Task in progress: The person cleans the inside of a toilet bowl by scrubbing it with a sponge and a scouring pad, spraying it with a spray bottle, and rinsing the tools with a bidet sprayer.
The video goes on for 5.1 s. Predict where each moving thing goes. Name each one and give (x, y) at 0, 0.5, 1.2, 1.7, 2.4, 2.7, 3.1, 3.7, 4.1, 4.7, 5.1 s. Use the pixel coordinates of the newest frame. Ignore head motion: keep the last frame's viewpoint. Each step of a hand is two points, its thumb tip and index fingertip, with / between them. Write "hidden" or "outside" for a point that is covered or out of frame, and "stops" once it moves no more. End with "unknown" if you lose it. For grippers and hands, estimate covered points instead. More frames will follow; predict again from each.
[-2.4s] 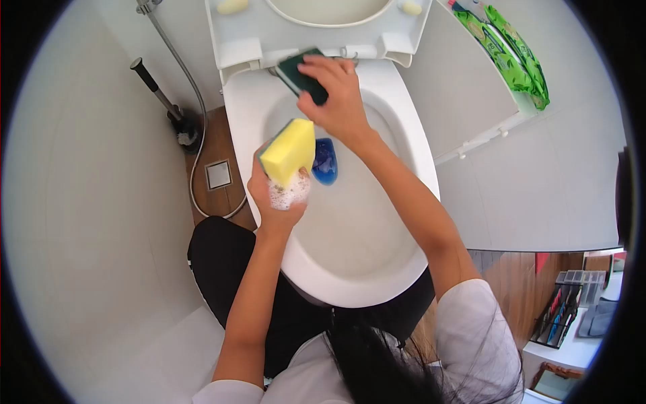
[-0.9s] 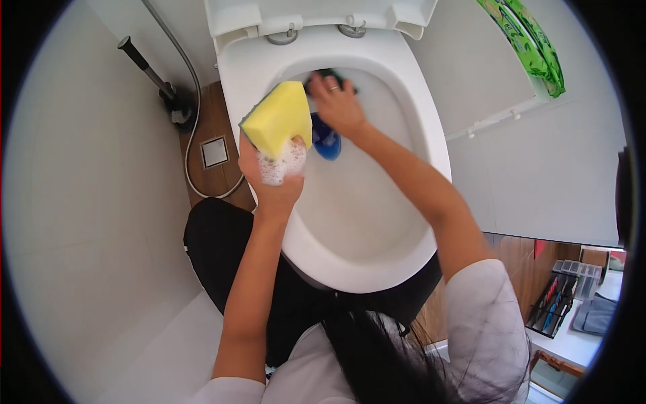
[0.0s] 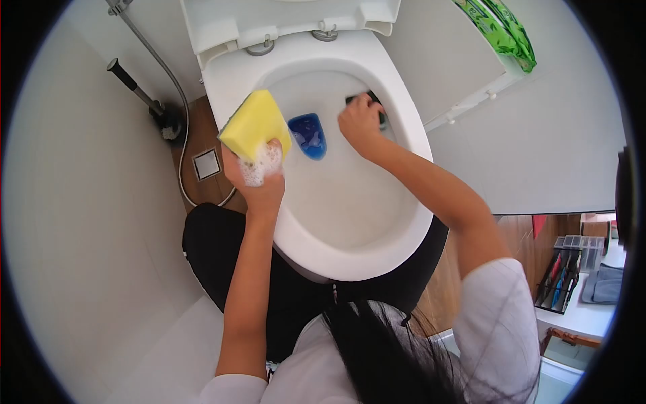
yellow sponge with green backing: (255, 125) (279, 126) (295, 125) (290, 118) (292, 114) (281, 108) (274, 106) (277, 107) (286, 107) stops
dark green scouring pad: (368, 108) (317, 106) (334, 97) (327, 89) (313, 81) (290, 76) (280, 75) (278, 78) (275, 78) (270, 79) (281, 83)
clear spray bottle with red trigger: hidden outside outside outside (501, 122) (391, 158) (366, 169) (363, 178) (365, 197) (380, 192) (496, 179)
left hand: (269, 133)/(250, 124) (289, 134)/(275, 112) (283, 129)/(297, 107) (279, 119)/(292, 102) (290, 119)/(285, 101) (282, 111)/(274, 98) (277, 105)/(266, 94) (283, 108)/(269, 93) (292, 112)/(281, 94) (287, 109)/(271, 91) (286, 115)/(277, 99)
right hand: (354, 119)/(358, 114) (322, 103)/(325, 108) unknown

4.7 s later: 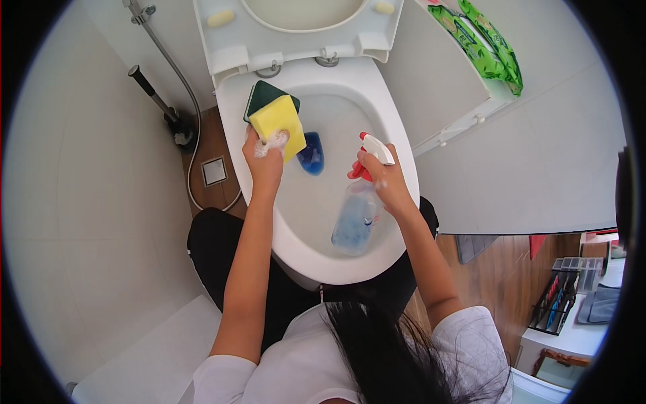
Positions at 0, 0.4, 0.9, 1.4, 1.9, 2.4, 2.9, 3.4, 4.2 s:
yellow sponge with green backing: (278, 126) (281, 129) (290, 135) (374, 145) (363, 166) (302, 153) (343, 130) (334, 125) (339, 108)
dark green scouring pad: (271, 102) (280, 105) (298, 109) (392, 130) (390, 157) (323, 134) (374, 115) (366, 109) (350, 85)
clear spray bottle with red trigger: (358, 205) (453, 199) (473, 268) (501, 191) (489, 176) (443, 227) (438, 227) stops
left hand: (284, 129)/(272, 113) (283, 134)/(276, 119) (294, 135)/(287, 126) (379, 144)/(370, 135) (368, 171)/(361, 151) (305, 152)/(299, 135) (343, 131)/(344, 120) (332, 124)/(337, 115) (345, 116)/(342, 109)
right hand: (361, 153)/(365, 146) (478, 163)/(476, 140) (482, 257)/(487, 259) (529, 208)/(528, 198) (501, 179)/(507, 172) (451, 226)/(453, 224) (457, 209)/(465, 201) outside (348, 99)/(355, 74)

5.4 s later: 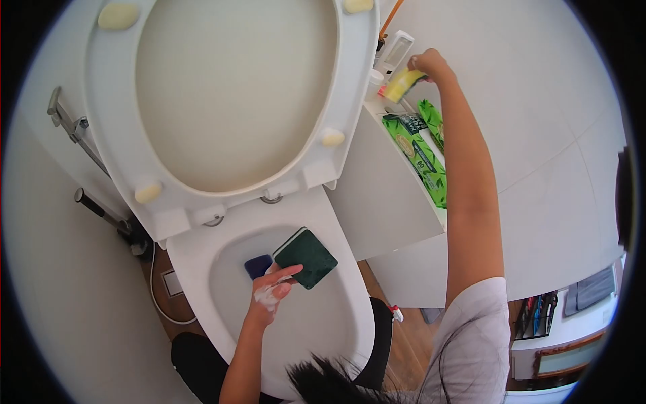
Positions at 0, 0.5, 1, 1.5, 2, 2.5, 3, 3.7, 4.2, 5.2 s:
yellow sponge with green backing: (403, 84) (421, 65) (265, 274) (181, 295) (183, 291) (186, 291) (188, 298) (186, 309) (182, 308) (171, 308)
dark green scouring pad: (305, 258) (296, 254) (292, 286) (233, 251) (252, 245) (261, 241) (240, 249) (230, 268) (249, 245) (221, 297)
left hand: (288, 284)/(299, 266) (282, 275)/(289, 262) (256, 282)/(263, 269) (169, 305)/(182, 280) (170, 301)/(184, 281) (171, 300)/(188, 281) (175, 304)/(195, 289) (178, 313)/(196, 312) (171, 312)/(193, 311) (177, 309)/(184, 312)
right hand: (411, 63)/(411, 62) (424, 46)/(435, 48) (301, 277)/(297, 254) (235, 252)/(247, 239) (252, 242)/(255, 231) (259, 236)/(262, 230) (240, 245)/(240, 237) (238, 264)/(239, 251) (255, 247)/(257, 225) (225, 296)/(225, 281)

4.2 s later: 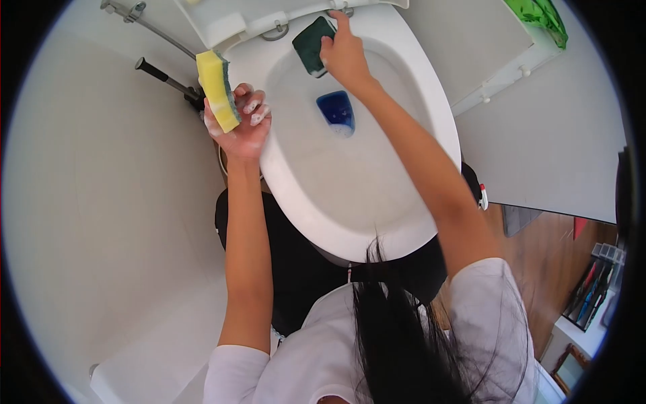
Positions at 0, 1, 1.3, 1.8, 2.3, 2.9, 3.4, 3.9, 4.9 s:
yellow sponge with green backing: (218, 91) (206, 95) (208, 94) (206, 93) (208, 91) (205, 96) (206, 96) (209, 88) (330, 73)
dark green scouring pad: (314, 45) (282, 122) (280, 103) (281, 108) (279, 139) (340, 207) (308, 178) (284, 141) (332, 137)
left hand: (205, 99)/(231, 93) (214, 100)/(221, 101) (216, 99)/(223, 100) (213, 101)/(222, 101) (214, 98)/(223, 100) (210, 106)/(220, 104) (207, 109)/(220, 101) (210, 106)/(223, 97) (312, 56)/(321, 49)
right hand: (320, 45)/(322, 26) (287, 121)/(289, 104) (286, 100)/(292, 87) (284, 99)/(285, 92) (280, 126)/(283, 119) (341, 197)/(331, 191) (310, 171)/(310, 160) (287, 135)/(291, 125) (322, 100)/(318, 93)

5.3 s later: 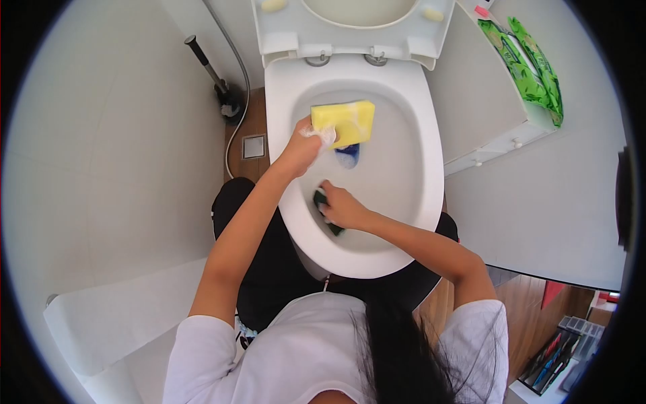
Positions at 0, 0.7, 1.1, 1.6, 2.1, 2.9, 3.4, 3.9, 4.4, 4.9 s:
yellow sponge with green backing: (343, 123) (341, 132) (363, 140) (405, 121) (413, 112) (416, 113) (411, 109) (348, 116) (363, 110) (371, 114)
dark green scouring pad: (327, 211) (336, 226) (366, 195) (402, 180) (405, 172) (408, 167) (404, 166) (353, 162) (355, 160) (357, 152)
chrome bidet sprayer: outside outside outside outside outside outside (218, 63) (305, 106) (310, 116) (319, 135)
left hand: (335, 130)/(338, 116) (333, 124)/(340, 113) (360, 148)/(361, 128) (341, 109)/(348, 110) outside outside (219, 46)/(216, 49) (310, 101)/(299, 101) (319, 114)/(307, 112) (331, 130)/(321, 126)
right hand: (323, 198)/(320, 177) (326, 221)/(323, 207) (358, 172)/(362, 150) (409, 136)/(392, 135) (414, 129)/(394, 137) (415, 136)/(398, 135) (413, 124)/(395, 130) (357, 126)/(358, 125) (368, 126)/(369, 116) (387, 118)/(386, 110)

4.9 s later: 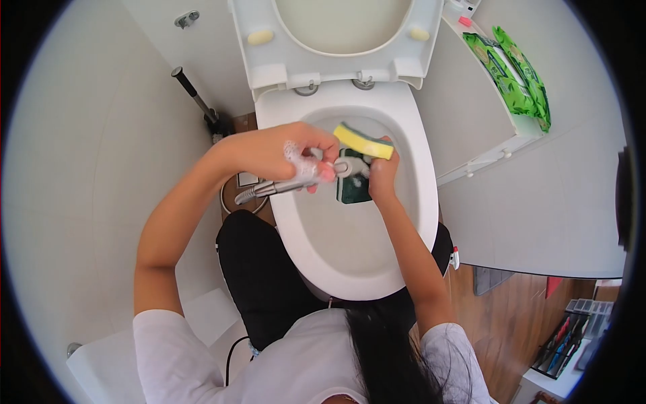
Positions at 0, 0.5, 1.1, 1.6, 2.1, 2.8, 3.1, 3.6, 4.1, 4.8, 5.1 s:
yellow sponge with green backing: (363, 141) (353, 152) (367, 140) (357, 144) (356, 145) (362, 136) (372, 131) (372, 156) (322, 144) (288, 136) (290, 137)
dark green scouring pad: (353, 180) (365, 185) (361, 174) (354, 176) (353, 176) (354, 172) (355, 168) (357, 201) (346, 252) (325, 249) (324, 244)
chrome bidet sprayer: (318, 176) (312, 185) (153, 32) outside (175, 13) (185, 21) stops
left hand: (329, 173)/(320, 169) (325, 188)/(311, 176) (155, 29)/(153, 32) outside/(159, 1) outside (164, 14)/(158, 13) (357, 162)/(344, 136) (355, 183)/(357, 173) (312, 169)/(324, 156) (290, 164)/(295, 148) (291, 164)/(292, 149)
right hand: (379, 144)/(378, 136) (362, 152)/(359, 144) (372, 142)/(369, 135) (364, 143)/(359, 138) (364, 144)/(359, 139) (370, 146)/(367, 138) (378, 151)/(378, 134) (383, 167)/(377, 162) (348, 246)/(343, 228) (321, 235)/(308, 227) (313, 211)/(305, 205)

